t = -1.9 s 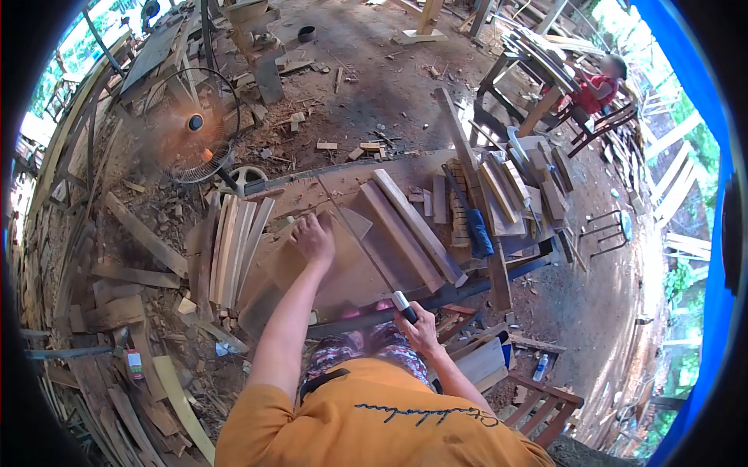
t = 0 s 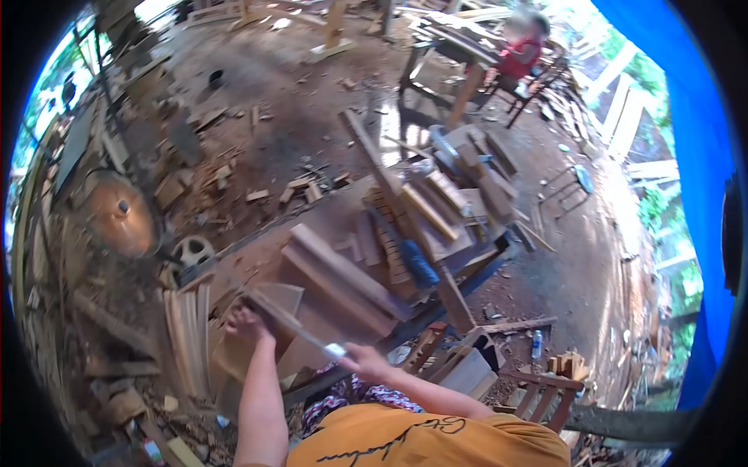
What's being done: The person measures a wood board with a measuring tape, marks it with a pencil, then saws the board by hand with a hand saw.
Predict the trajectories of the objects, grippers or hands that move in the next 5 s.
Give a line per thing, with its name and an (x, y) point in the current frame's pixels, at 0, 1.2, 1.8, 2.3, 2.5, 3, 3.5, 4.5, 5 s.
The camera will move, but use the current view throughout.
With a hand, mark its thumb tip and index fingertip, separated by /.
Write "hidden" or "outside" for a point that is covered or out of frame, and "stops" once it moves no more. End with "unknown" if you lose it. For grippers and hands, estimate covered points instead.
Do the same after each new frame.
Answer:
hand saw with white and black handle: (300, 330) (300, 314) (289, 325) (275, 315) (295, 325) (266, 303) (263, 302) (289, 322) (296, 323)
left hand: (236, 315)/(230, 317) (237, 290)/(237, 299) (240, 294)/(241, 301) (240, 293)/(238, 303) (241, 290)/(241, 305) (237, 288)/(239, 307) (232, 302)/(239, 309) (242, 294)/(241, 302) (245, 299)/(245, 310)
right hand: (337, 360)/(341, 352) (331, 341)/(340, 343) (333, 359)/(347, 356) (303, 335)/(312, 337) (328, 351)/(340, 354) (286, 324)/(303, 329) (286, 328)/(304, 329) (316, 350)/(332, 353) (315, 344)/(333, 346)

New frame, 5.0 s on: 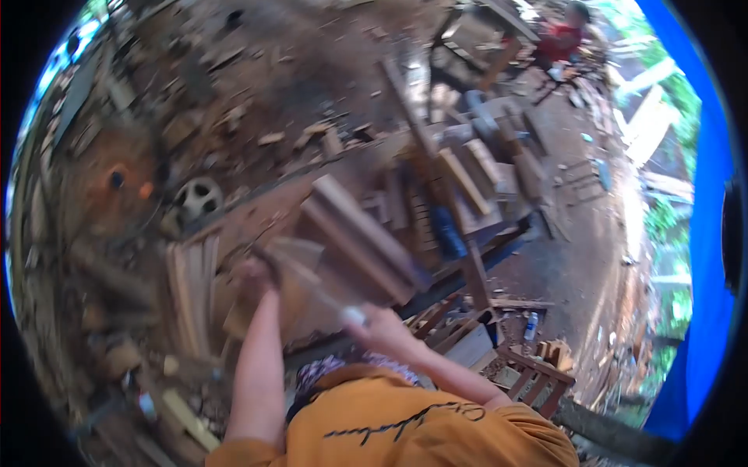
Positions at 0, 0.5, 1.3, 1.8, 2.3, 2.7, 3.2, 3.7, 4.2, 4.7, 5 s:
hand saw with white and black handle: (320, 292) (290, 273) (302, 274) (305, 276) (312, 284) (306, 278) (311, 280) (324, 295) (334, 300) (337, 306) (314, 285)
left hand: (257, 255)/(256, 266) (257, 258)/(249, 258) (273, 255)/(258, 258) (273, 254)/(260, 257) (258, 257)/(247, 256) (253, 261)/(246, 257) (259, 260)/(253, 259) (257, 259)/(251, 254) (242, 275)/(239, 264) (255, 266)/(247, 264) (259, 258)/(252, 254)
right hand: (341, 319)/(358, 318) (316, 308)/(332, 306) (328, 315)/(340, 312) (328, 310)/(339, 311) (343, 324)/(353, 319) (332, 313)/(342, 308) (341, 316)/(348, 314) (355, 326)/(361, 326) (362, 328)/(367, 330) (363, 331)/(368, 332) (344, 314)/(351, 317)

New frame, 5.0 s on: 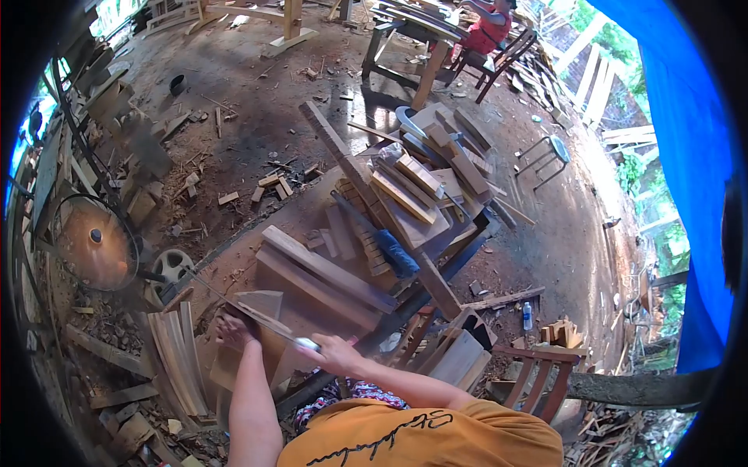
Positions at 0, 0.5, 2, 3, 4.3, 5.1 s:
hand saw with white and black handle: (272, 327) (288, 335) stops
right hand: (304, 349)/(316, 351) (319, 353)/(329, 358) (320, 350)/(329, 355) (318, 349)/(326, 350) (326, 358)/(338, 354) (326, 354)/(338, 350)

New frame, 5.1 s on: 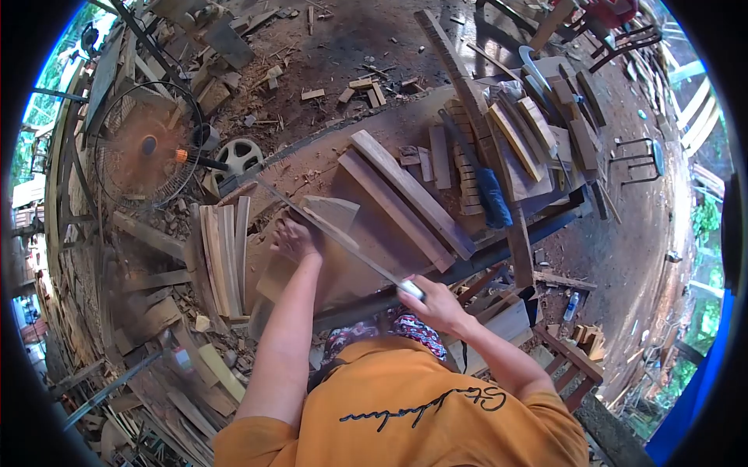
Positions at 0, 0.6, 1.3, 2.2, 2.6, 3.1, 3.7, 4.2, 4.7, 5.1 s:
hand saw with white and black handle: (361, 257) (344, 241) (350, 247) (346, 245) (332, 236) (338, 245) (342, 248) (321, 230) (345, 255) (333, 245)
left hand: (292, 218)/(286, 215) (291, 219)/(282, 215) (298, 213)/(281, 212) (302, 212)/(282, 210) (303, 213)/(283, 212) (306, 210)/(290, 211) (309, 213)/(295, 217) (313, 214)/(294, 212) (300, 209)/(290, 214) (305, 209)/(290, 213)
right hand: (395, 293)/(406, 289) (383, 278)/(393, 276) (383, 284)/(396, 279) (377, 282)/(391, 279) (361, 274)/(380, 275) (364, 286)/(386, 283) (361, 285)/(381, 282) (341, 271)/(361, 268) (368, 295)/(391, 291) (357, 285)/(378, 280)

